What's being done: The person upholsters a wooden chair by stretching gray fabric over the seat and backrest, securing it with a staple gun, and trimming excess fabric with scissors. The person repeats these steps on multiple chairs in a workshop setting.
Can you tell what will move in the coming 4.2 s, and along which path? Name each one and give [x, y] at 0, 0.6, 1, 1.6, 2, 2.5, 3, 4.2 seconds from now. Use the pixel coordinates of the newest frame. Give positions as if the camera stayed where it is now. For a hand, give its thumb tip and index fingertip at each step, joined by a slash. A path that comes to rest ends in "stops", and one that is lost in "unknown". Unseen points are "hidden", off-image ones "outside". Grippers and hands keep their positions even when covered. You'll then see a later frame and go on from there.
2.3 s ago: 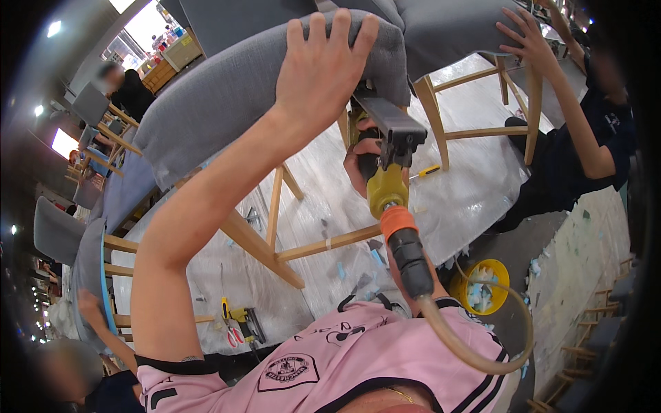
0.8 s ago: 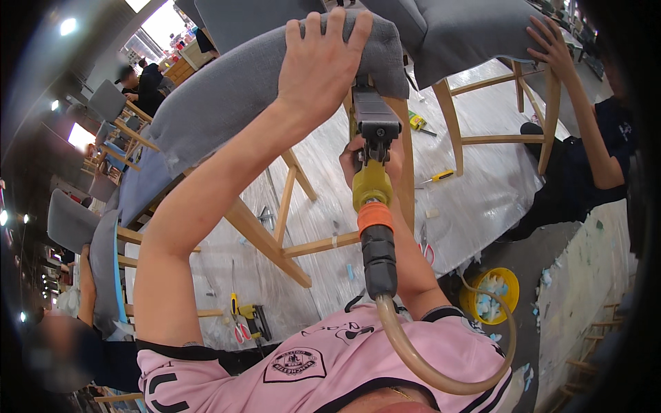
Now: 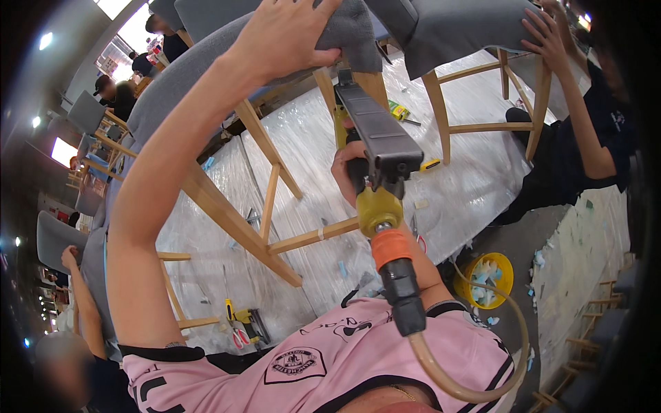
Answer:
wooden chair with gray upholstery: [258, 83] [271, 87] [273, 94] [271, 84] [299, 50] [351, 75] [301, 167] [360, 283]
yellow and black pneumatic staple gun: [370, 155] [362, 137] [366, 141] [446, 176] [460, 208] [455, 212] stops
red and white scissors: [418, 236] [418, 236] [418, 236] [418, 236] [418, 236] [418, 236] [417, 236] [435, 261]
left hand: [329, 50]/outside [331, 53]/outside [329, 61]/[369, 6] [344, 43]/outside outside [296, 46]/[287, 39] [349, 353]/[299, 304] [395, 295]/[353, 321]
right hand: [335, 157]/[342, 146] [333, 141]/[349, 139] [333, 151]/[351, 145] [392, 178]/[410, 174] [451, 206]/[451, 202] [420, 227]/[423, 228] [409, 243]/[415, 242] [424, 296]/[386, 273]

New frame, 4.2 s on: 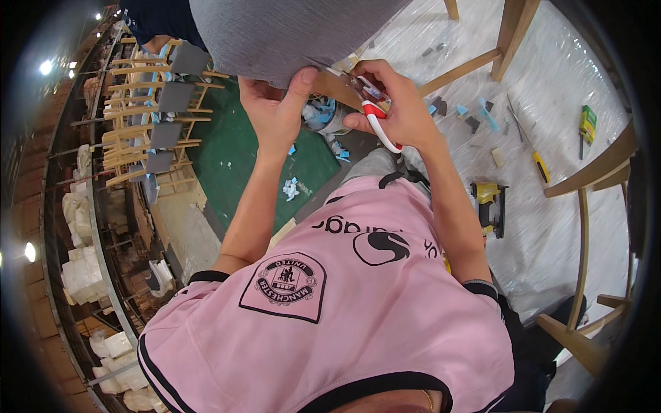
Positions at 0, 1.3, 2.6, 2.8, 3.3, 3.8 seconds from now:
wooden chair with gray upholstery: [310, 31] [340, 26] hidden hidden hidden hidden
red and white scissors: [364, 98] [461, 160] [459, 150] stops
left hand: [312, 73]/[270, 49] [285, 91]/[286, 48] unknown
right hand: [341, 128]/[357, 72] [451, 155]/[464, 153] outside outside outside outside

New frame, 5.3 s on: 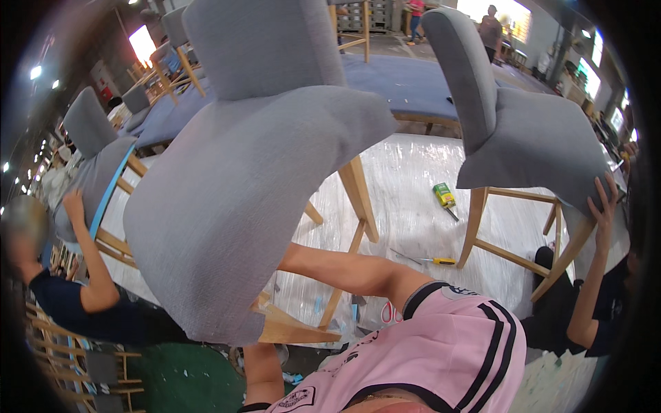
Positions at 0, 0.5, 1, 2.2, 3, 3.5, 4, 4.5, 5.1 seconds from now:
wooden chair with gray upholstery: [263, 186] [250, 185] [246, 188] [248, 196] [246, 193] [201, 255] [263, 206] [256, 221] [248, 222]
yellow and black pneumatic staple gun: hidden [443, 315] [440, 318] [313, 344] [350, 312] [443, 313] hidden hidden [429, 346]
red and white scissors: [389, 310] [389, 310] [389, 310] [389, 310] [389, 310] [389, 310] [391, 310] [415, 301] [291, 208]
left hand: [198, 260]/[179, 253] [193, 268]/[172, 263] [204, 263]/[178, 258] [222, 250]/[190, 243] [201, 276]/[166, 272] [228, 318]/[196, 316] [240, 308]/[222, 309] [239, 312]/[239, 300] [237, 293]/[238, 286]
right hand: [220, 259]/[218, 249] [409, 327]/[408, 327] [439, 305]/[427, 311] [291, 317]/[273, 280] [319, 309]/[310, 280] [434, 311]/[429, 309] [385, 310]/[394, 312] [407, 304]/[403, 292] [308, 241]/[282, 204]

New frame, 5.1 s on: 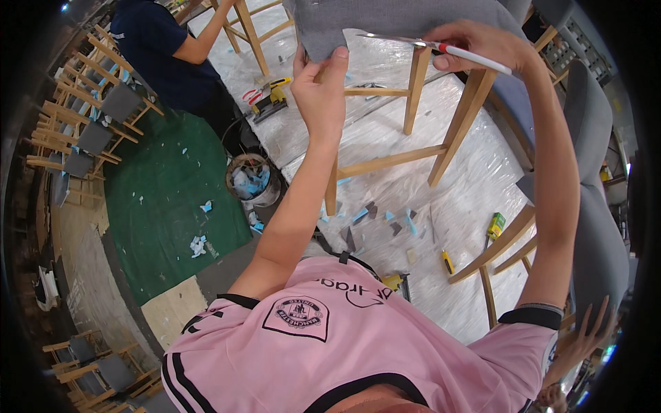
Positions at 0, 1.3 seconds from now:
wooden chair with gray upholstery: [403, 23] [393, 8]
red and white scissors: [439, 46] [403, 43]
left hand: [342, 52]/[340, 58] [353, 62]/[348, 61]
right hand: [430, 72]/[428, 48] [393, 71]/[394, 51]

